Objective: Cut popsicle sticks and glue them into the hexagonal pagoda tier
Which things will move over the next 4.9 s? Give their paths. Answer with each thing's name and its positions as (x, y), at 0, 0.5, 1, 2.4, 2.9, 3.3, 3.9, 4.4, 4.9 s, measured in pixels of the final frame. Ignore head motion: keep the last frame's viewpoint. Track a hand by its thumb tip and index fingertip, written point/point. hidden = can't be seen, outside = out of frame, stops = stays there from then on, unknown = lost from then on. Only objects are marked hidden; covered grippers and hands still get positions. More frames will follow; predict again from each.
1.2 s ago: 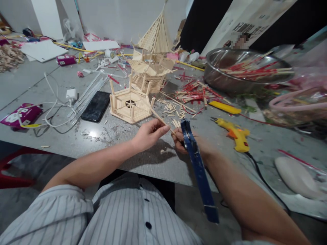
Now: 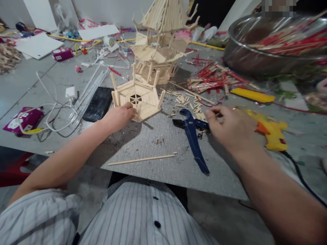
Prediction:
hexagonal wooden pagoda tier: (136, 99) (136, 98) (136, 99) (136, 100) (135, 101) (135, 99) (139, 101) stops
right hand: (202, 115)/(203, 119) (158, 138)/(162, 140) (145, 119)/(144, 118) (145, 122)/(143, 119) (146, 123)/(143, 119) (149, 121)/(147, 116) (146, 137)/(142, 124) (144, 142)/(144, 137) (159, 122)/(167, 121)

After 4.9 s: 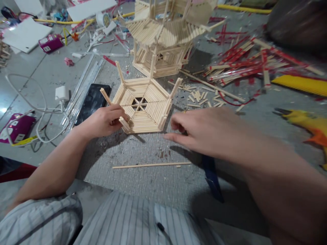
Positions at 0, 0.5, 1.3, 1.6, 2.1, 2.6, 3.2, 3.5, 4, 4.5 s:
hexagonal wooden pagoda tier: (139, 104) (143, 113) stops
left hand: (122, 123)/(127, 123) (120, 123)/(122, 126) (121, 124)/(125, 126) (119, 123)/(124, 126) (106, 116)/(108, 118) (118, 118)/(114, 127) (125, 123)/(119, 131) stops
right hand: (162, 133)/(173, 130) (151, 143)/(158, 144) stops

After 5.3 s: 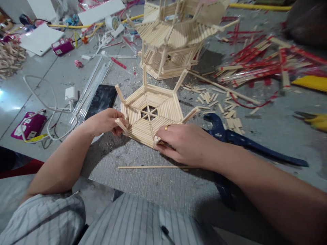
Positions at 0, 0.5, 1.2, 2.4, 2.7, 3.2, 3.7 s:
right hand: (156, 144)/(163, 145) (157, 144)/(163, 145) (156, 144)/(163, 145) (156, 144)/(163, 145) (156, 144)/(163, 145) (155, 144)/(164, 146) (174, 133)/(168, 134)

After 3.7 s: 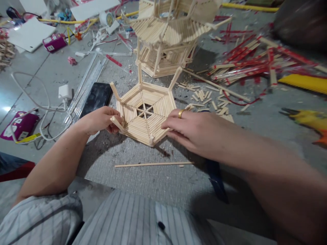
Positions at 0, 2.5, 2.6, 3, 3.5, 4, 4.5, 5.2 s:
yellow hot glue gun: (314, 122) (314, 122) (314, 122) outside (276, 119) (213, 107) (157, 117) (156, 118)
right hand: (169, 130)/(164, 131) (310, 144)/(307, 142) outside outside unknown

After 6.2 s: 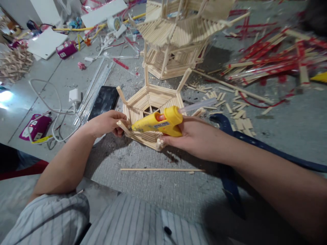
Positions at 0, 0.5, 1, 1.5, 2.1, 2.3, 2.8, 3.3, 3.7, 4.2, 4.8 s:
yellow hot glue gun: (162, 121) (164, 120) (165, 123) (164, 124) (163, 124) (168, 122) (171, 119) (205, 101) hidden (257, 160) (230, 144)
left hand: (130, 127)/(125, 130) (129, 125)/(125, 130) (128, 128)/(126, 130) (129, 128)/(125, 130) (129, 126)/(126, 131) (127, 125)/(126, 131) (129, 120)/(126, 129) (116, 107)/(112, 118) (97, 98)/(94, 106) (144, 142)/(144, 144) (147, 146)/(149, 147)
right hand: (161, 138)/(152, 132) (162, 137)/(154, 133) (163, 139)/(156, 133) (160, 138)/(153, 134) (161, 138)/(153, 132) (164, 137)/(158, 131) (167, 135)/(161, 128) (182, 127)/(179, 125) (218, 137)/(211, 130) (214, 161)/(208, 154) (205, 159)/(189, 143)

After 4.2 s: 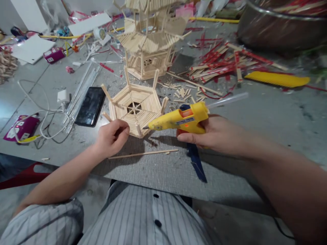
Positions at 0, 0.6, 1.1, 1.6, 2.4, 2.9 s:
yellow hot glue gun: (184, 119) (179, 120) (180, 120) (179, 122) (198, 102) (298, 67)
left hand: (126, 130)/(127, 132) (131, 135)/(133, 136) (132, 134)/(134, 136) (131, 135)/(133, 136) (131, 135)/(132, 136) (129, 134)/(129, 135)
right hand: (176, 136)/(175, 134) (172, 137)/(163, 129) (172, 137)/(165, 131) (174, 138)/(167, 135) (178, 122)/(179, 121) (243, 100)/(243, 97)

